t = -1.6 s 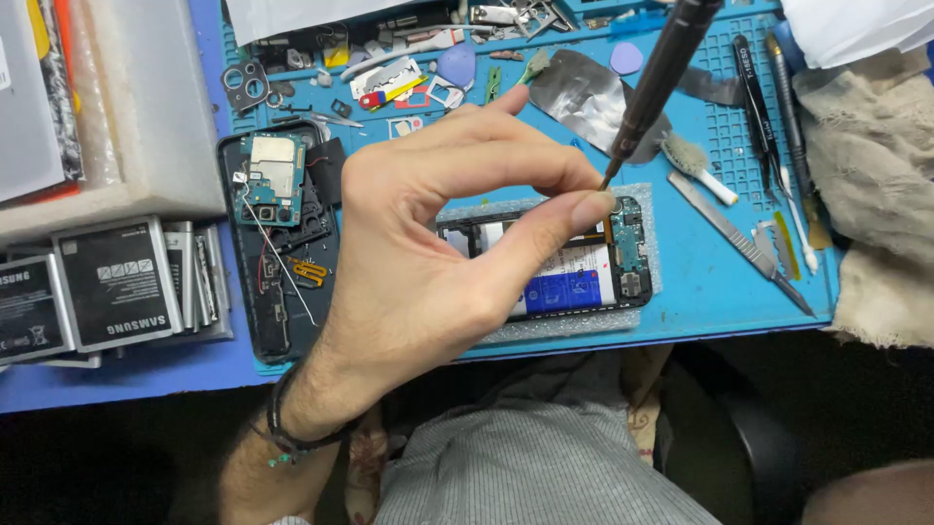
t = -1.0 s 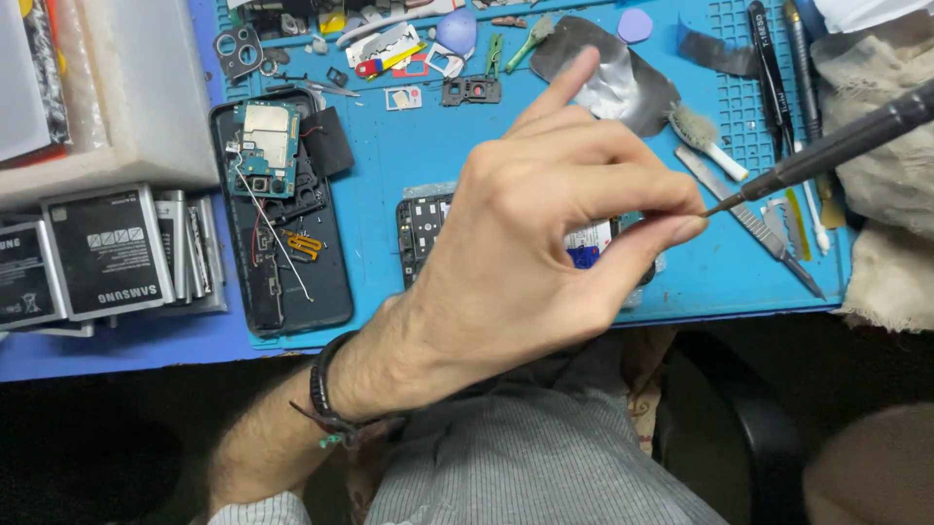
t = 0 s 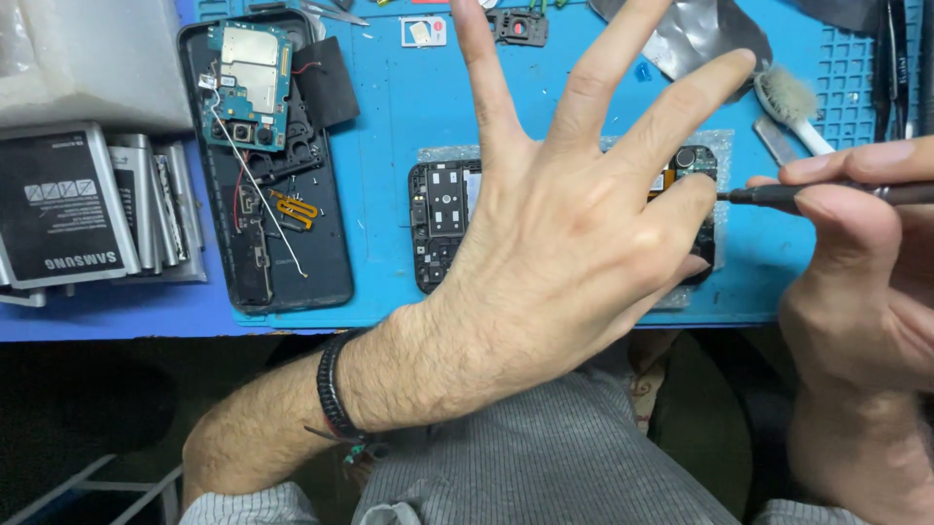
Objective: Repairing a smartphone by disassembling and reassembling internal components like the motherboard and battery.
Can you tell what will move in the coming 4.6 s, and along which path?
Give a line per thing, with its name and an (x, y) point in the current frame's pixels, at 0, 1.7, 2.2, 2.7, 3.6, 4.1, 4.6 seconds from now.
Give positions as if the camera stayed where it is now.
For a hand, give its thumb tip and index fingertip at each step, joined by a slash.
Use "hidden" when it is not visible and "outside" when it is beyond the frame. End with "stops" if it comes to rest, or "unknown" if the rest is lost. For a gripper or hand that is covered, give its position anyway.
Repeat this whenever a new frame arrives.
black precision screwdriver: (839, 195) hidden (809, 192) (814, 194) (819, 185) (820, 188) (821, 210)
left hand: (713, 248)/(657, 211) (697, 253)/(702, 205) (705, 266)/(704, 197) (701, 270)/(700, 198) (698, 280)/(699, 215) (703, 279)/(697, 227) (684, 284)/(705, 212)

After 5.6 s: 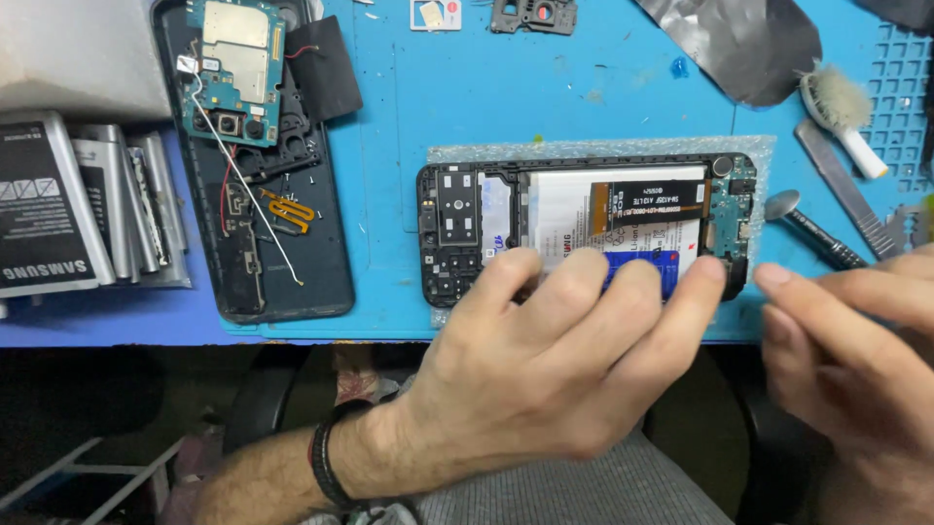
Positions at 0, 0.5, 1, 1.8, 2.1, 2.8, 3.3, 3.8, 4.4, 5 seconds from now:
white-handled cleaning brush: (843, 124) (843, 192) (842, 226) (732, 247) (745, 272) (846, 284) (861, 289) (857, 273) (866, 266) (862, 248)
left hand: (680, 327)/(709, 270) (703, 317)/(700, 235) (695, 314)/(688, 235) (670, 298)/(700, 234) (678, 297)/(699, 234) (688, 295)/(712, 237) (692, 291)/(713, 238) (689, 292)/(712, 238) (687, 297)/(716, 240) (688, 300)/(714, 240)

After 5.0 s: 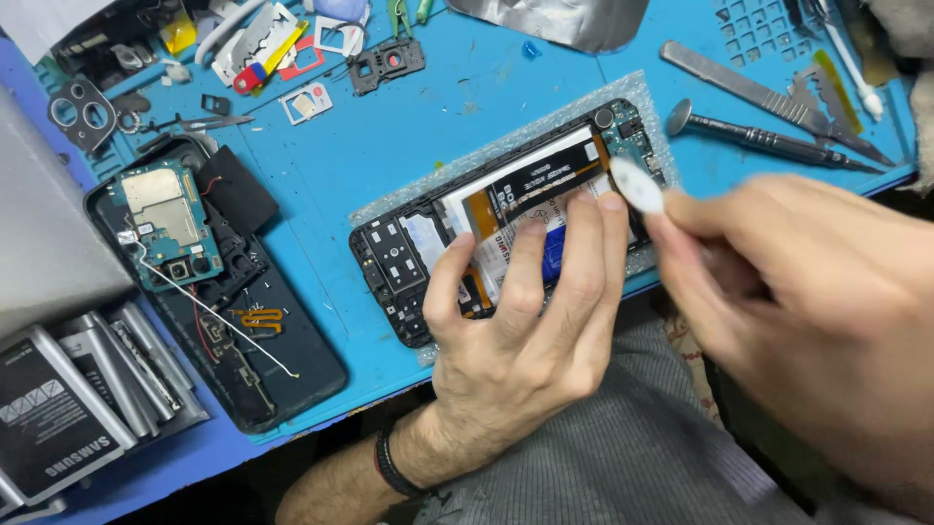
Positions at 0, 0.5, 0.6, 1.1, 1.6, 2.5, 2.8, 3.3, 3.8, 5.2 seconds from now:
white-handled cleaning brush: (641, 188) (639, 177) (660, 219) (643, 185) (644, 173) (647, 176) (670, 202) (668, 202) (638, 176) (637, 183)
right hand: (660, 229)/(686, 243) (660, 230)/(679, 238) (662, 235)/(681, 248) (668, 225)/(683, 229) (659, 206)/(684, 228) (667, 200)/(684, 229) (669, 221)/(683, 233) (676, 220)/(698, 244) (664, 213)/(682, 223) (670, 221)/(687, 226)

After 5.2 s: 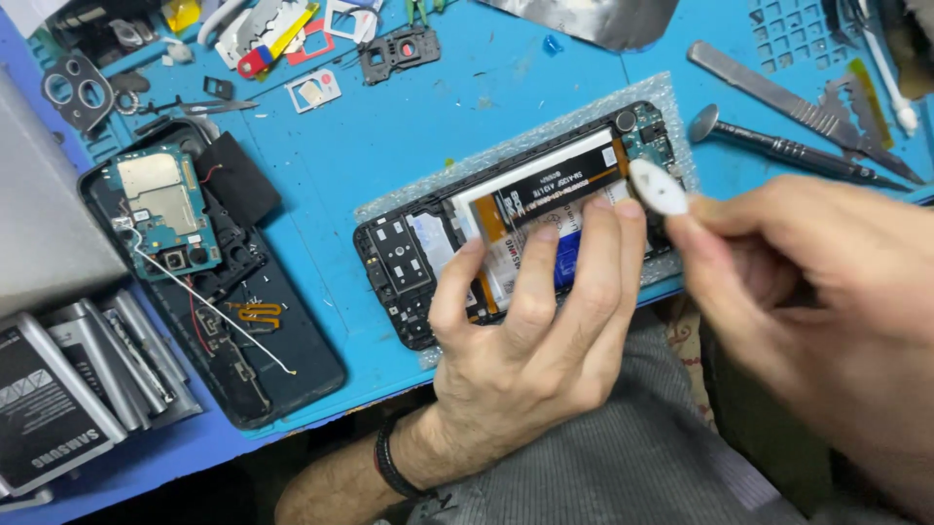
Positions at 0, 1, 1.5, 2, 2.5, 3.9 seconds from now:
white-handled cleaning brush: (661, 190) (675, 196) (676, 218) (700, 227) (667, 187) (671, 226)
right hand: (694, 231)/(712, 237) (689, 236)/(710, 254) (680, 228)/(706, 254) (692, 242)/(706, 259) (690, 237)/(709, 247) (685, 248)/(704, 254)

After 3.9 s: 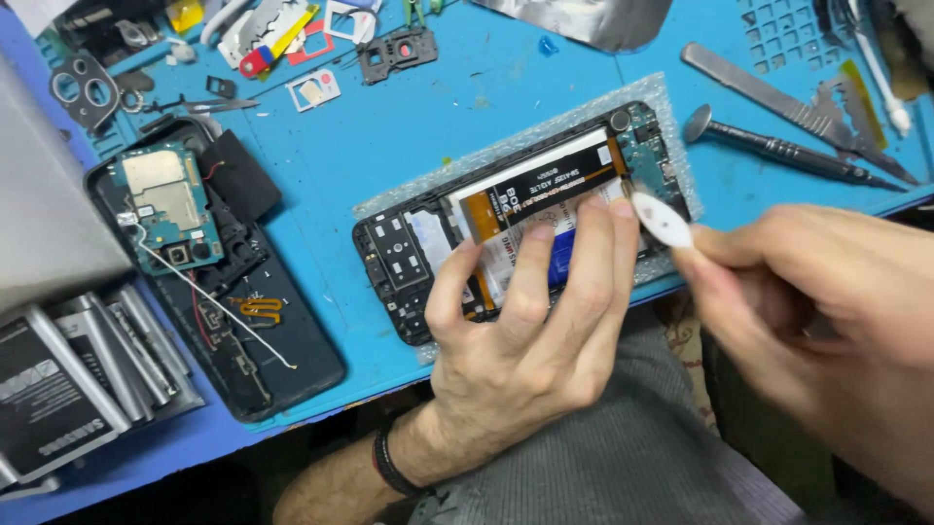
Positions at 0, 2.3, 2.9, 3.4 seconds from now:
white-handled cleaning brush: (664, 222) (809, 79) (809, 79) hidden
left hand: (615, 266)/(622, 203) (631, 228)/(632, 188) (630, 258)/(624, 238) (619, 246)/(615, 240)
right hand: (681, 244)/(699, 251) (780, 210)/(765, 159) (698, 232)/(652, 204) (701, 223)/(675, 187)

